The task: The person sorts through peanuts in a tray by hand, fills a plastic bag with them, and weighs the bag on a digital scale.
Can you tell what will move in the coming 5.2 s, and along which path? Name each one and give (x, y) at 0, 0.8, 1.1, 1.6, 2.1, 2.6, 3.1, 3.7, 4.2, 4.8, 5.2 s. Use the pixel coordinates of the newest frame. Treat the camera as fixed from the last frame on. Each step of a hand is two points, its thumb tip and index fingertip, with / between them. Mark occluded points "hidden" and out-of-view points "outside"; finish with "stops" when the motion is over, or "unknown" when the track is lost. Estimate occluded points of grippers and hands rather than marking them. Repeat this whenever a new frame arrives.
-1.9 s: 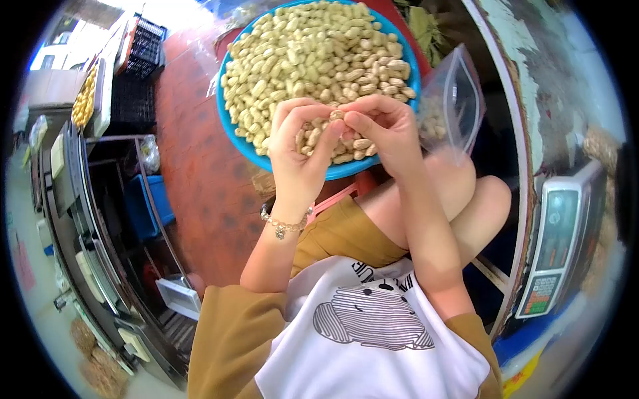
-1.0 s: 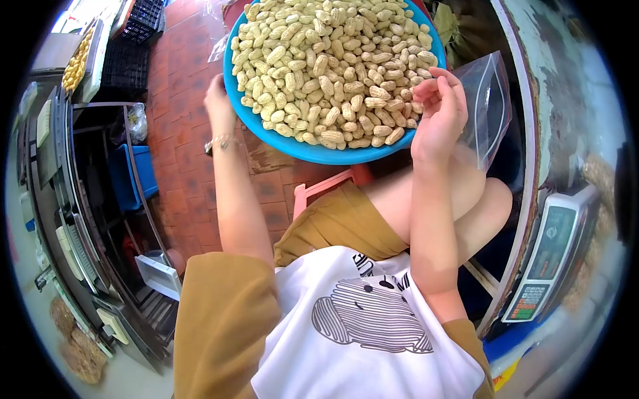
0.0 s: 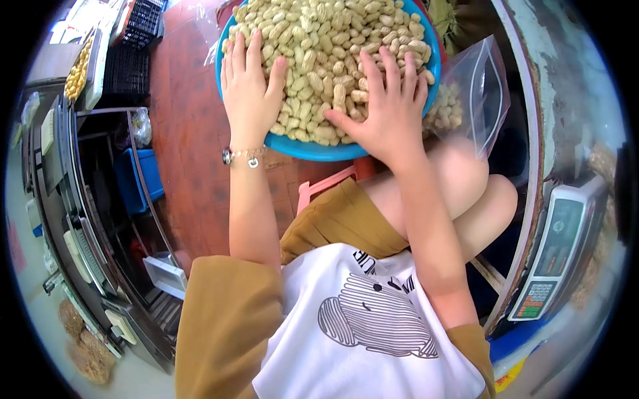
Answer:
single peanut in shell: hidden hidden hidden hidden (317, 50) (321, 54) (323, 55) outside hidden hidden hidden
left hand: (282, 58)/(257, 31) (284, 57)/(256, 29) (281, 55)/(257, 28) (284, 56)/(258, 30) (303, 65)/(295, 38) (316, 58)/(318, 49) (317, 47)/(331, 49) (297, 75)/(300, 65) (292, 80)/(290, 64) (305, 100)/(300, 102) (290, 90)/(293, 85)
right hand: (332, 113)/(367, 53) (307, 84)/(346, 13) (330, 70)/(338, 50) (341, 59)/(344, 54) (336, 51)/(338, 47) (344, 59)/(348, 59) (331, 68)/(335, 69) outside (425, 6)/(425, 10) (340, 113)/(333, 91) (491, 96)/(499, 84)

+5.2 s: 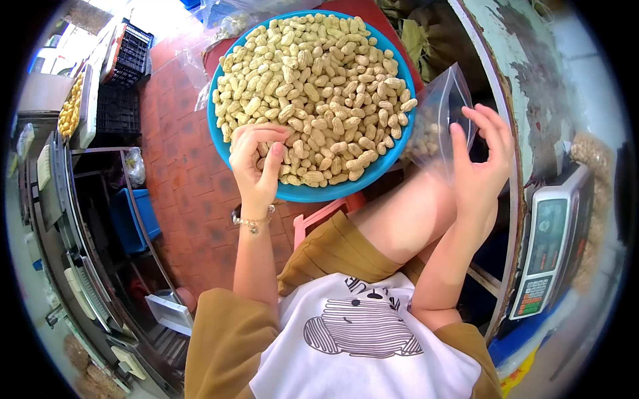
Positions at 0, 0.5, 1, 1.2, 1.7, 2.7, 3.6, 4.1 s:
left hand: (280, 142)/(282, 137) (257, 130)/(254, 116) (255, 129)/(256, 122) (256, 128)/(257, 121) (258, 95)/(250, 76) (286, 94)/(287, 78) (289, 92)/(288, 79) (288, 68)/(294, 46)
right hand: (460, 126)/(467, 114) (340, 64)/(327, 56) (317, 65)/(322, 63) (317, 63)/(322, 66) (372, 48)/(371, 36) (329, 76)/(345, 52) (331, 70)/(337, 61) (350, 37)/(344, 44)

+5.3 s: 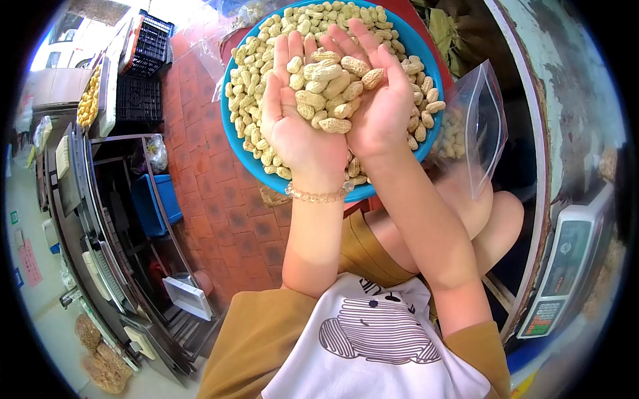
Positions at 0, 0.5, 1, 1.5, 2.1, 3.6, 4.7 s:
handful of peanuts: (330, 90) (324, 103) (504, 161) (487, 157) (481, 150) hidden hidden
left hand: (269, 76)/(286, 37) (276, 91)/(286, 48) (486, 105)/(509, 75) (478, 120)/(490, 97) (469, 112)/(469, 90) (250, 124)/(251, 102) (263, 119)/(263, 97)
right hand: (382, 45)/(348, 23) (382, 54)/(331, 46) (547, 140)/(535, 112) (519, 140)/(509, 116) (520, 142)/(517, 121) (260, 62)/(264, 37) (290, 101)/(297, 75)

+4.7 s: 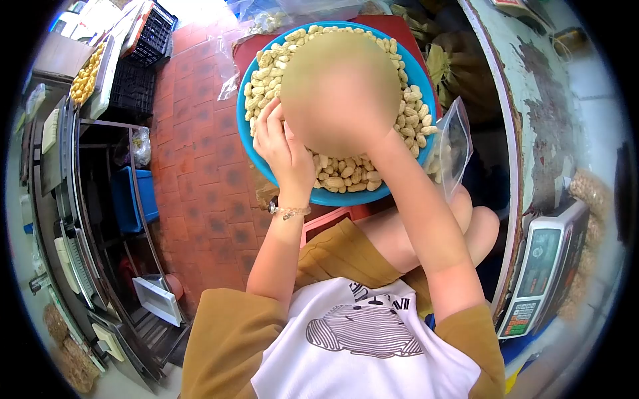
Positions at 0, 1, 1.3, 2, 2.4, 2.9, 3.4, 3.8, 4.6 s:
handful of peanuts: hidden hidden hidden (353, 78) (329, 96) (311, 96) (250, 117) (258, 123) (267, 126)
left hand: (291, 120)/(291, 101) (302, 117)/(304, 105) (296, 115)/(297, 98) (309, 66)/(326, 50) (287, 82)/(302, 59) (288, 83)/(296, 61) (226, 111)/(222, 91) (236, 118)/(234, 97) (242, 117)/(246, 95)
right hand: (307, 109)/(315, 87) (315, 103)/(318, 93) (325, 98)/(334, 91) (382, 66)/(370, 70) (359, 81)/(321, 64) (380, 64)/(355, 41) (314, 116)/(326, 91) (324, 106)/(333, 83) (328, 98)/(336, 86)

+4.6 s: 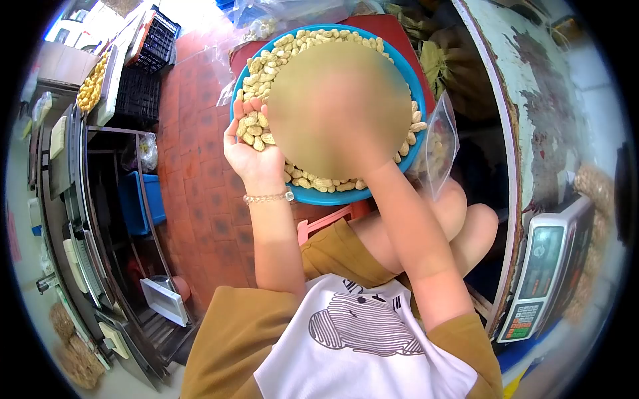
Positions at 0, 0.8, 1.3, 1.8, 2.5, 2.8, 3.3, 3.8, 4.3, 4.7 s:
handful of peanuts: (256, 130) (269, 124) (331, 94) (330, 97) (331, 101) (347, 105) (459, 176) (438, 172) (440, 160) (444, 162)
left hand: (233, 122)/(235, 101) (246, 113)/(250, 93) (287, 93)/(298, 67) (287, 90)/(296, 68) (298, 88)/(311, 66) (309, 87)/(323, 61) (443, 144)/(466, 132) (425, 149)/(438, 129) (424, 139)/(432, 125) (442, 151)/(436, 123)
right hand: (313, 100)/(320, 88) (322, 67)/(328, 82) (375, 57)/(359, 71) (364, 66)/(350, 71) (353, 74)/(338, 72) (378, 79)/(359, 57) (486, 161)/(472, 130) (462, 158)/(451, 131) (472, 158)/(463, 134) (465, 156)/(458, 140)

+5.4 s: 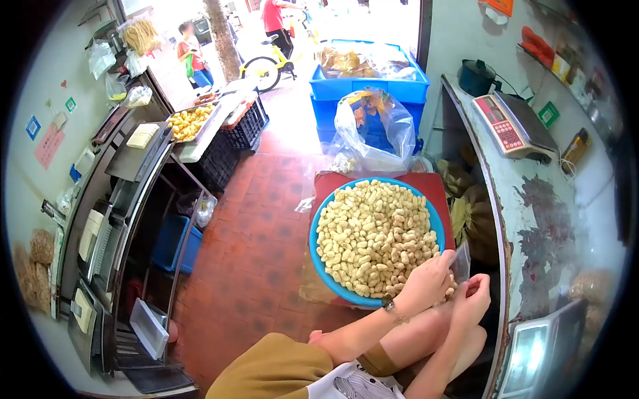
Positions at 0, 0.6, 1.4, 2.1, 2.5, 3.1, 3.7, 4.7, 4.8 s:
left hand: (448, 272)/(452, 257) (385, 271)/(389, 267) (330, 224)/(323, 212) (345, 227)/(347, 221) (368, 255)/(380, 241) (416, 330)/(452, 338) (418, 334)/(435, 340) (248, 394)/(245, 393) (250, 392)/(247, 391)
right hand: (467, 284)/(473, 282) (421, 280)/(423, 277) (330, 224)/(328, 213) (366, 232)/(369, 225) (378, 230)/(384, 218) (412, 220)/(418, 210) (411, 221)/(415, 215) stops

